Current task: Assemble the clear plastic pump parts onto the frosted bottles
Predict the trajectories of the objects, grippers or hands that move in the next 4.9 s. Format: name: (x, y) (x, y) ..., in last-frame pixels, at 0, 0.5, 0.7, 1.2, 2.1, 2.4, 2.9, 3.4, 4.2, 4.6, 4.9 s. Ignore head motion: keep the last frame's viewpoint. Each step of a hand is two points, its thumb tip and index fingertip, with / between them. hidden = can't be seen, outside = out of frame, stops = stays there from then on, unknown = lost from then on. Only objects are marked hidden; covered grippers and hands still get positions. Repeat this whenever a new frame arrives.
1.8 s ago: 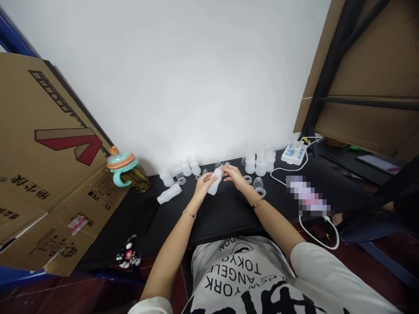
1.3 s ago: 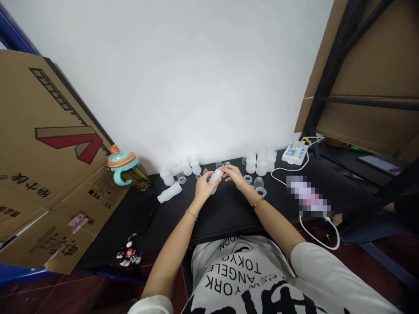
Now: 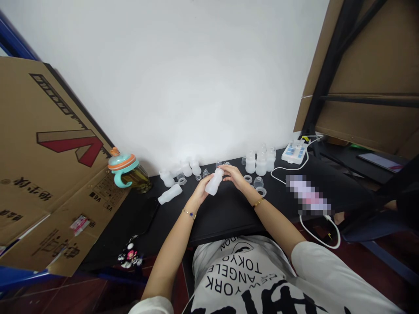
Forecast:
left hand: (214, 173)/(217, 175) (214, 173)/(218, 175) (215, 174)/(218, 175) (216, 175)/(218, 176) (221, 179)/(216, 175) (220, 182)/(216, 175) (218, 176)/(218, 175) (215, 173)/(218, 175) (218, 177)/(219, 176) (220, 178)/(219, 176) (222, 180)/(219, 177)

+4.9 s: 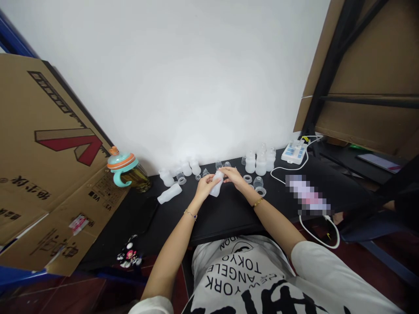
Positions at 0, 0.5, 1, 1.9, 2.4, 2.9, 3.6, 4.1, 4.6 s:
left hand: (222, 179)/(219, 177) (219, 177)/(218, 176) (214, 172)/(217, 175) (218, 176)/(218, 176) (218, 177)/(218, 176) (220, 178)/(218, 176) (221, 180)/(217, 174) (214, 174)/(212, 170) (211, 172)/(212, 171)

